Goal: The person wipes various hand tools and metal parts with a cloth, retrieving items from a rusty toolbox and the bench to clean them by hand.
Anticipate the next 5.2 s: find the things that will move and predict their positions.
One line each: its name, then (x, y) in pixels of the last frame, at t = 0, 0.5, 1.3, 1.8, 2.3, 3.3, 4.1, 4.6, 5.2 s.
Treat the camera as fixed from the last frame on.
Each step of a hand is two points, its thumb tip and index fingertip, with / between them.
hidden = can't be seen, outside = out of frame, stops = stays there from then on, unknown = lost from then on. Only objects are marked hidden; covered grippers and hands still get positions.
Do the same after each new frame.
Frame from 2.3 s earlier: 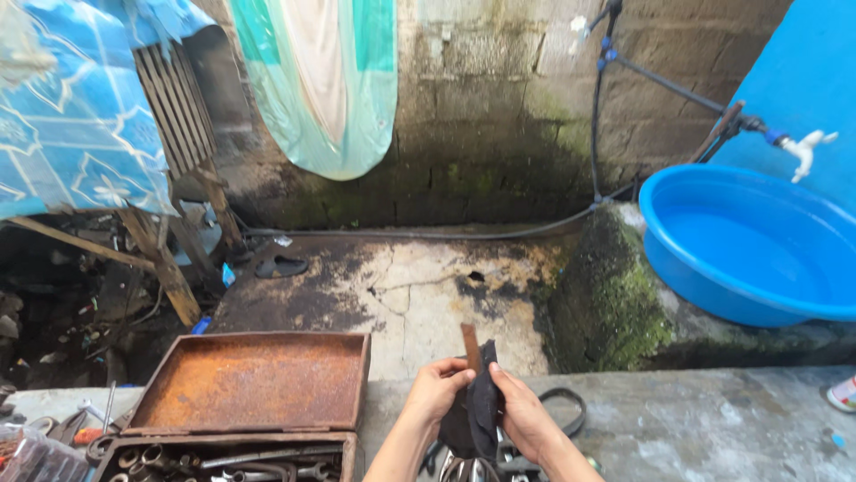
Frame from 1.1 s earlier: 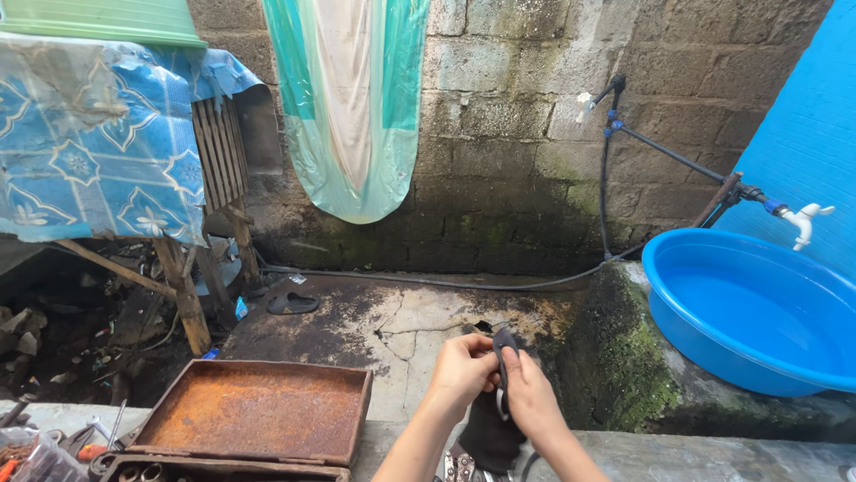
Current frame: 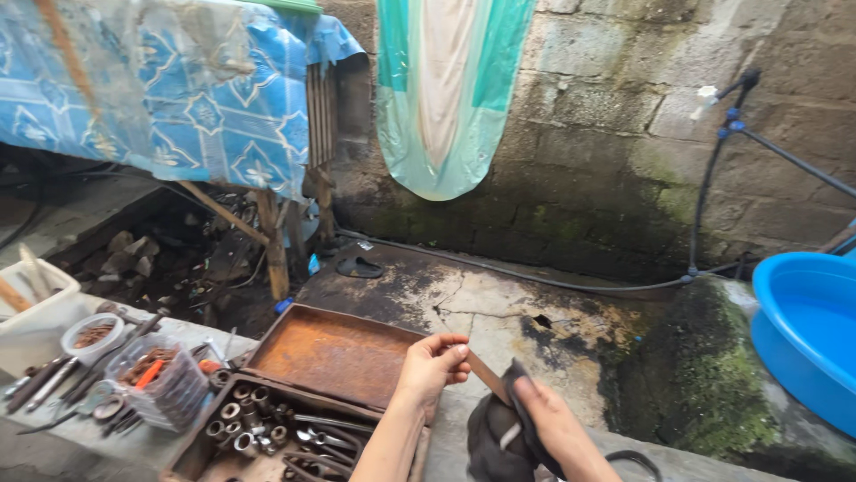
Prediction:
dark gray cloth: (506, 435) (444, 457) (452, 480) outside outside outside (541, 369) (525, 336) (547, 333)
flat rusty metal blade: (487, 375) (367, 405) (367, 433) (376, 430) (376, 430) (376, 430) hidden hidden hidden
dark rusty pliers: hidden hidden hidden hidden (515, 455) (534, 466) (554, 353) hidden hidden
left hand: (462, 347)/(465, 340) (357, 381)/(364, 378) (362, 428)/(368, 424) (373, 416)/(362, 405) (481, 430)/(477, 427) outside (534, 373)/(536, 371) (520, 343)/(518, 344) (518, 353)/(522, 350)
right hand: (522, 387)/(515, 403) (444, 406)/(440, 419) (490, 443)/(475, 454) (546, 457)/(528, 466) (610, 457)/(590, 465) (641, 474)/outside (586, 375)/(556, 371) (548, 350)/(545, 341) (560, 347)/(557, 340)

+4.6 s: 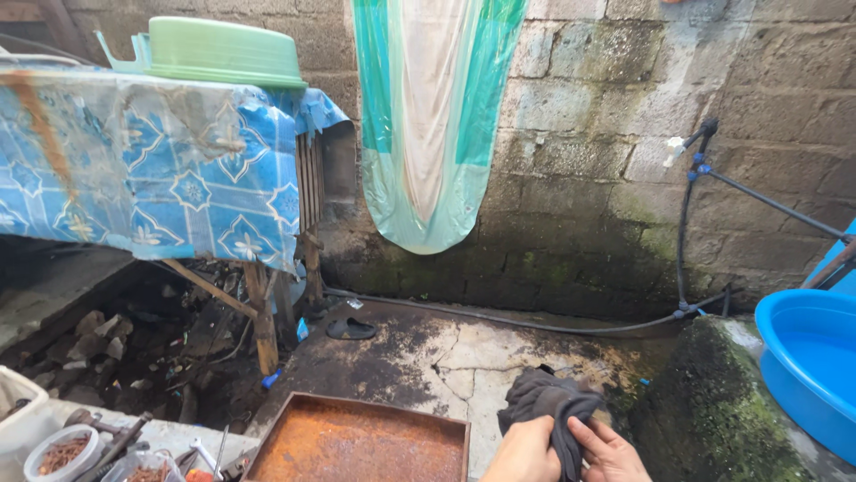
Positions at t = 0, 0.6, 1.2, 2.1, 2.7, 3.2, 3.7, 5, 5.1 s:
dark gray cloth: (548, 408) (574, 407) (591, 376) (614, 368) (601, 363) (581, 364) (551, 431) (530, 454) (528, 459)
dark rusty pliers: hidden hidden (577, 383) (581, 354) (593, 365) (583, 352) (559, 371) (494, 388) (477, 400)
left hand: (557, 433)/(553, 432) (551, 439)/(553, 433) (564, 398)/(569, 394) (543, 371)/(548, 364) (557, 377)/(561, 380) (562, 373)/(552, 343) (558, 349)/(556, 351) (454, 358)/(453, 361) (443, 384)/(435, 374)
right hand: (576, 423)/(569, 411) (592, 423)/(586, 413) (617, 362)/(601, 351) (655, 354)/(641, 346) (652, 342)/(632, 335) (613, 367)/(593, 354) (567, 384)/(549, 376) (544, 410)/(536, 407) (534, 420)/(530, 418)

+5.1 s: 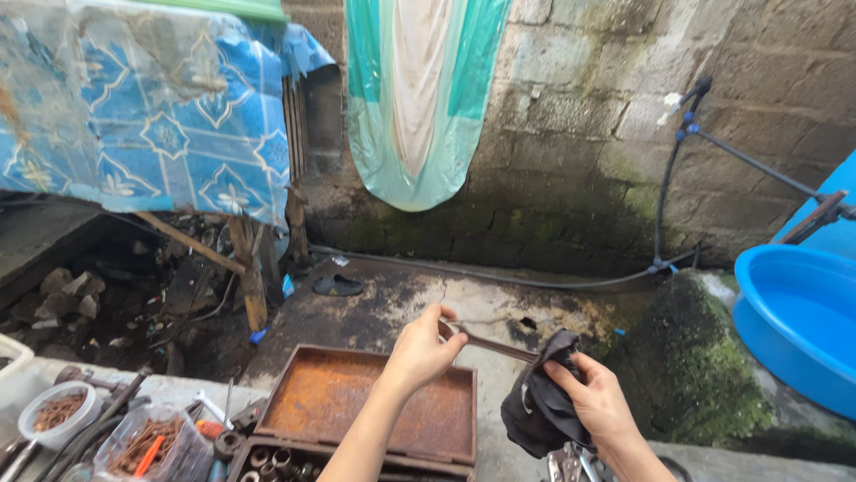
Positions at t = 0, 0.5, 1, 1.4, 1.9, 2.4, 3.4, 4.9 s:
dark gray cloth: (544, 402) (509, 453) outside outside outside outside outside (499, 407)
dark rusty pliers: (498, 347) (482, 418) (431, 453) outside outside outside outside hidden
left hand: (464, 332)/(454, 322) (460, 423)/(462, 417) (399, 460)/(402, 456) outside outside/(415, 467) outside/(514, 480) outside/(518, 481) (498, 407)/(493, 412)
right hand: (551, 365)/(546, 364) (527, 421)/(522, 419) outside/(531, 469) outside/(583, 472) (644, 469)/(632, 454) outside/(668, 465) outside/(660, 471) (520, 382)/(496, 390)

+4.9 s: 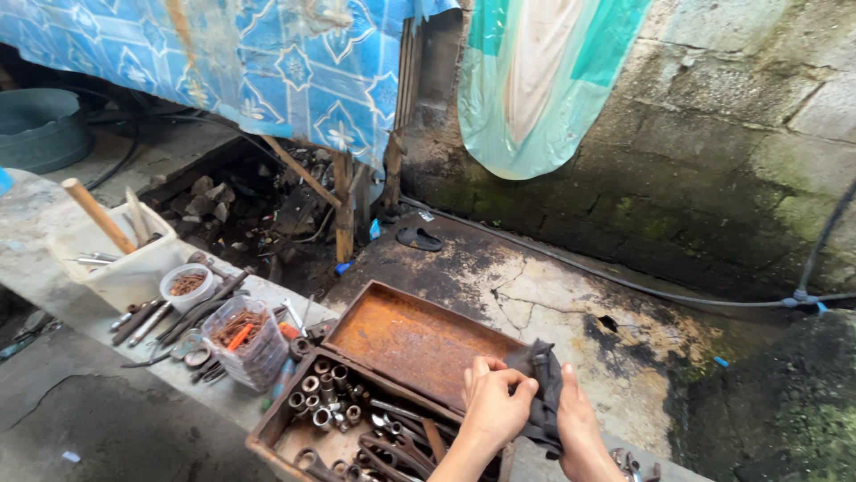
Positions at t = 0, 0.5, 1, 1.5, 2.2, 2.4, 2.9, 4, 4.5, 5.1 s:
dark gray cloth: (538, 388) (476, 389) (460, 366) (421, 407) (398, 400) (402, 402) (404, 405) (473, 430) (582, 472) outside
black metal socket: hidden hidden (403, 386) (343, 400) hidden hidden hidden hidden hidden hidden
left hand: (536, 385)/(530, 389) (468, 374)/(454, 374) (415, 387)/(412, 378) (330, 401)/(332, 389) (313, 406)/(312, 405) (310, 404)/(310, 397) (311, 403)/(310, 399) (395, 418)/(393, 412) (526, 468)/(524, 456) outside
right hand: (568, 369)/(539, 370) (503, 362)/(475, 369) (475, 365)/(464, 363) (428, 398)/(433, 390) (403, 389)/(409, 384) (407, 390)/(412, 385) (409, 392)/(414, 387) (484, 421)/(487, 412) (597, 467)/(597, 455) outside

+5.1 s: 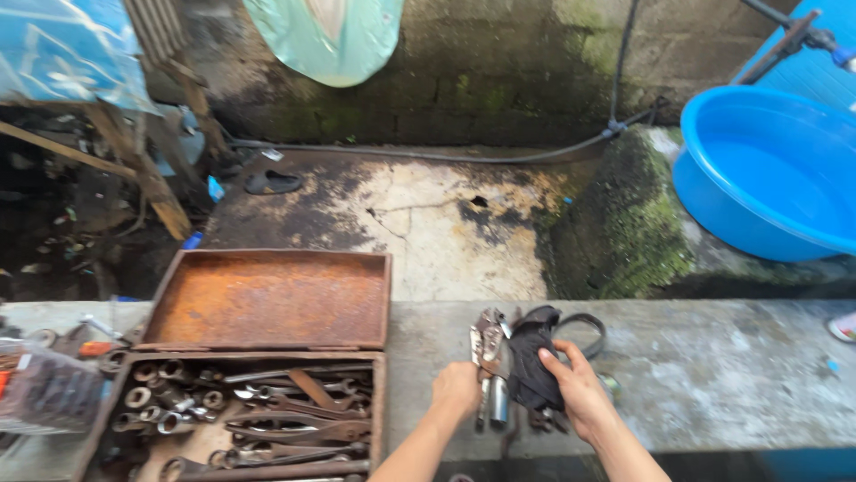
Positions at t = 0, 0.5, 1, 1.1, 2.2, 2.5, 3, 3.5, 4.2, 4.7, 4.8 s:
dark gray cloth: (535, 360) (560, 367) (565, 376) (565, 374) (424, 278) (394, 260) (415, 265) (316, 300) (292, 359) (330, 343) (315, 334)
rusty curved-handle pliers: (488, 367) (497, 375) (500, 373) (496, 369) (433, 316) (417, 309) (321, 289) (305, 244) (219, 299) (172, 319) (175, 322)
left hand: (481, 374)/(476, 375) (475, 373)/(477, 367) (484, 382)/(475, 368) (485, 377)/(478, 368) (393, 306)/(387, 291) (372, 298)/(365, 287) (271, 293)/(291, 284) (265, 259)/(277, 255) (204, 295)/(225, 317) (128, 291)/(162, 293) (120, 287)/(159, 291)
right hand: (543, 353)/(542, 347) (569, 359)/(565, 353) (575, 365)/(571, 360) (575, 363)/(571, 359) (434, 249)/(442, 243) (395, 245)/(406, 243) (455, 232)/(437, 229) (326, 269)/(326, 247) (303, 341)/(318, 324) (356, 310)/(354, 284) (344, 306)/(345, 278)

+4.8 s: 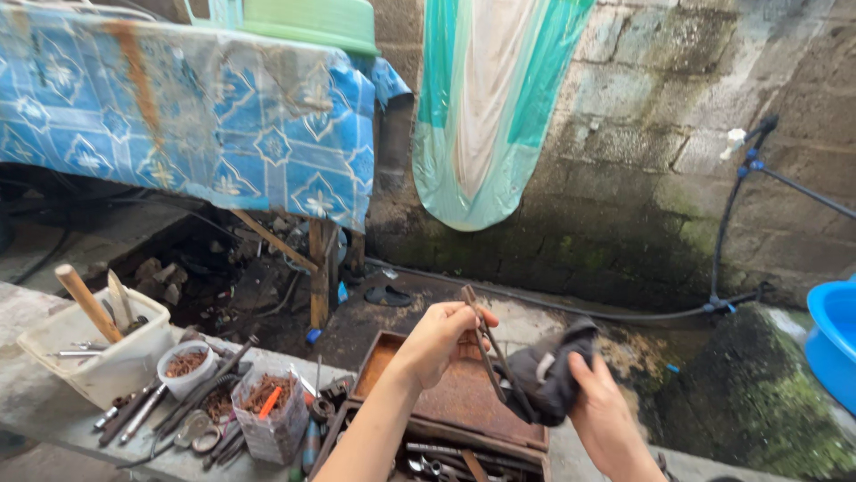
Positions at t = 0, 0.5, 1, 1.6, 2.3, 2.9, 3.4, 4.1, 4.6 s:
dark gray cloth: (550, 376) (524, 365) (527, 432) (553, 474) (554, 478) (613, 471) outside outside outside
rusty curved-handle pliers: (487, 345) (511, 321) (505, 387) (485, 447) (481, 480) (459, 479) stops
left hand: (477, 317)/(491, 324) (508, 320)/(526, 322) (500, 370)/(514, 367) (467, 434)/(467, 424) (460, 459)/(457, 440) (571, 453)/(569, 445) (628, 468)/(625, 463) outside/(599, 478) outside
right hand: (583, 357)/(569, 343) (522, 355)/(521, 331) (534, 417)/(529, 397) (554, 456)/(552, 446) (555, 462)/(554, 456) (627, 464)/(619, 452) (712, 479)/(699, 467) outside/(704, 470) outside/(708, 475)

